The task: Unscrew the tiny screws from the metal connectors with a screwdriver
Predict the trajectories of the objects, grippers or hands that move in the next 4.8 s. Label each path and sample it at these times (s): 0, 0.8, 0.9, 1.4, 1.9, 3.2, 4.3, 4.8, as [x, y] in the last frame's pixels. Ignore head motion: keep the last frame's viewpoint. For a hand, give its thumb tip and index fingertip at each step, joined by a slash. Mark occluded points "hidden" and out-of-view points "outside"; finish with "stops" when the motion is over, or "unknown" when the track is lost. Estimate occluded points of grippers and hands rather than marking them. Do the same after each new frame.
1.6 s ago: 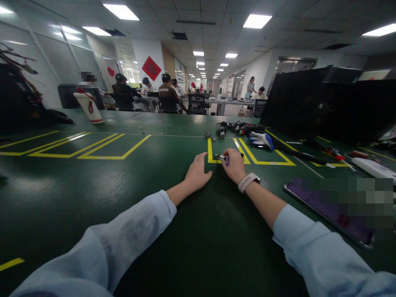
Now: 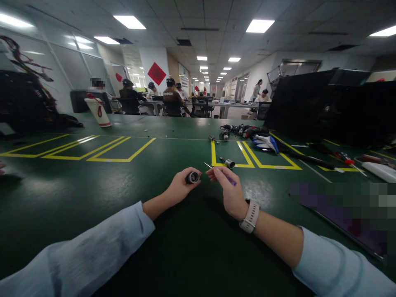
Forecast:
purple-handled screwdriver: [224, 175] [221, 177] [216, 175] [217, 182] [215, 186] [216, 181] [216, 185] [217, 181]
left hand: [200, 182]/[201, 176] [199, 176]/[193, 176] [200, 177]/[194, 177] [200, 181]/[194, 181] [198, 184]/[195, 184] stops
right hand: [215, 171]/[209, 175] [221, 165]/[222, 176] [215, 167]/[213, 175] [206, 177]/[205, 185] [208, 176]/[205, 190] [211, 171]/[208, 179] [207, 174]/[206, 189] [212, 171]/[209, 181]

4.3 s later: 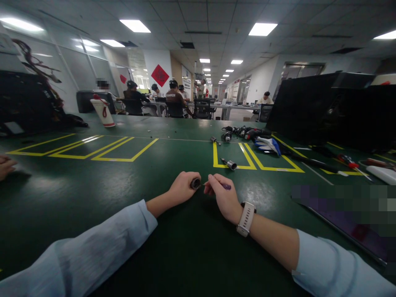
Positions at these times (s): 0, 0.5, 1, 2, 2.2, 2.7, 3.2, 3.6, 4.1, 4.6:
left hand: [198, 186]/[198, 187] [200, 186]/[198, 187] [202, 187]/[198, 188] [202, 186]/[199, 184] [201, 186]/[198, 186] [202, 186]/[198, 186] [203, 189]/[199, 189] [204, 187]/[200, 186] [206, 189]/[199, 188] [200, 183]/[196, 185]
right hand: [210, 175]/[208, 189] [214, 172]/[211, 182] [214, 173]/[211, 181] [215, 172]/[209, 181] [212, 174]/[208, 185] [214, 171]/[210, 180] [213, 172]/[210, 180] [214, 171]/[209, 180] [213, 172]/[209, 179] [208, 176]/[203, 188]

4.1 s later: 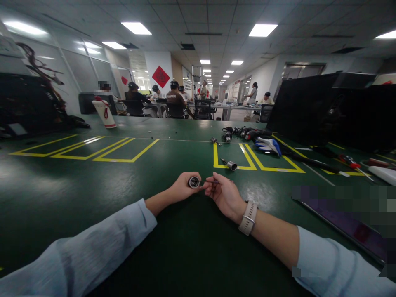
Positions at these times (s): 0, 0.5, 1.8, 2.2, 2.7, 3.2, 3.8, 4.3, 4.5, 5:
purple-handled screwdriver: [218, 183] [216, 186] [211, 191] [213, 193] [211, 185] [211, 185] [230, 198] [225, 190] [222, 183] [229, 165]
cylindrical metal connector: [194, 182] [192, 179] [188, 174] [186, 173] [189, 175] [202, 187] [205, 194] [212, 182] [213, 174] [221, 167]
left hand: [206, 189]/[199, 188] [200, 183]/[196, 185] [200, 177]/[192, 179] [199, 175]/[192, 178] [202, 181]/[196, 179] [207, 201]/[210, 185] [212, 208]/[210, 193] [214, 188]/[216, 180] [214, 180]/[216, 174] [221, 172]/[223, 167]
right hand: [213, 172]/[209, 179] [208, 176]/[203, 188] [202, 187]/[199, 194] [202, 189]/[199, 195] [203, 188]/[203, 184] [203, 191]/[204, 182] [232, 202]/[223, 198] [228, 190]/[221, 190] [223, 181]/[217, 181] [228, 168]/[223, 164]

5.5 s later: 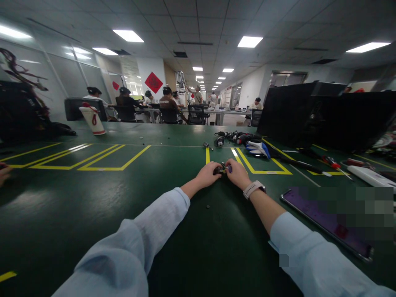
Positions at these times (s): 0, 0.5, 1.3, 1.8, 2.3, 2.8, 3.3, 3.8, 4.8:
purple-handled screwdriver: [230, 168] [234, 169] [236, 177] [215, 208] [211, 213] [224, 199] [228, 199] [224, 203] [224, 203]
cylindrical metal connector: [225, 167] [228, 168] [226, 173] [201, 209] [195, 209] [194, 205] [193, 204] [194, 204] [195, 200]
left hand: [221, 176]/[222, 169] [214, 215]/[208, 204] [214, 186]/[212, 183] [201, 224]/[209, 210] [198, 222]/[203, 224] [196, 218]/[206, 219] [194, 217]/[204, 214] [194, 210]/[203, 204] [193, 210]/[206, 206]
right hand: [227, 170]/[226, 167] [229, 171]/[230, 168] [227, 177]/[228, 174] [202, 215]/[205, 209] [201, 223]/[199, 213] [214, 201]/[210, 197] [218, 193]/[218, 207] [210, 200]/[213, 215] [211, 200]/[214, 214]

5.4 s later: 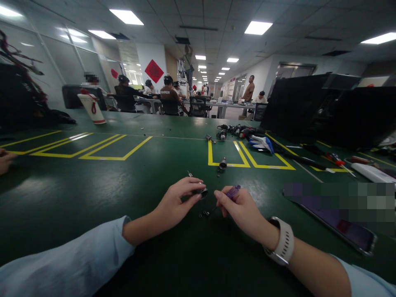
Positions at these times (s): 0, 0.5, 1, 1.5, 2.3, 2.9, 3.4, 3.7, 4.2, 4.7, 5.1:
purple-handled screwdriver: [228, 196] [228, 195] [229, 193] [233, 187] [228, 193] [234, 210] [233, 211] [232, 212] [242, 204] [223, 200] [225, 196]
cylindrical metal connector: [201, 191] [210, 201] [211, 204] [212, 205] [202, 195] [202, 198] [201, 199] [201, 200] [199, 200] [198, 196] [199, 194]
left hand: [199, 196]/[207, 188] [208, 204]/[213, 194] [209, 206]/[215, 196] [209, 206]/[215, 196] [201, 192]/[203, 184] [205, 199]/[204, 189] [204, 200]/[206, 189] [204, 202]/[207, 190] [203, 198]/[204, 192] [202, 195]/[202, 187] [201, 195]/[202, 183]
right hand: [215, 192]/[218, 207] [214, 192]/[218, 207] [215, 190]/[219, 206] [220, 184]/[224, 198] [224, 179]/[227, 192] [218, 206]/[218, 218] [218, 209]/[217, 220] [216, 211]/[217, 222] [225, 199]/[224, 215] [212, 195]/[215, 208] [219, 184]/[220, 198]

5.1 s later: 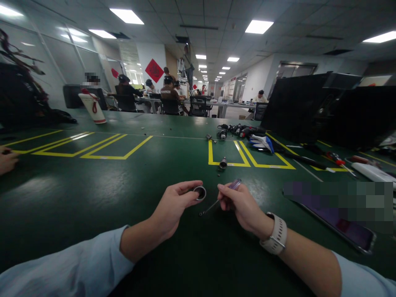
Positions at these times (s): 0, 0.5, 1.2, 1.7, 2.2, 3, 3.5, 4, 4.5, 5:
purple-handled screwdriver: [225, 195] [234, 210] [236, 206] [222, 201] [237, 190] [229, 213] [224, 206] [221, 206] [214, 167] [205, 166]
cylindrical metal connector: [199, 193] [200, 195] [198, 195] [197, 192] [200, 192] [200, 197] [196, 190] [195, 189] [185, 161] [184, 164]
left hand: [201, 193]/[202, 182] [205, 194]/[205, 184] [203, 194]/[202, 184] [200, 193]/[200, 181] [201, 194]/[201, 184] [202, 196]/[204, 190] [199, 188]/[200, 184] [198, 184]/[198, 181] [190, 167]/[188, 158] [194, 169]/[191, 165]
right hand: [219, 183]/[220, 197] [219, 207]/[216, 216] [218, 202]/[218, 215] [210, 199]/[212, 210] [228, 185]/[224, 196] [214, 212]/[210, 217] [212, 204]/[205, 208] [210, 204]/[201, 205] [212, 161]/[207, 165] [196, 163]/[196, 166]

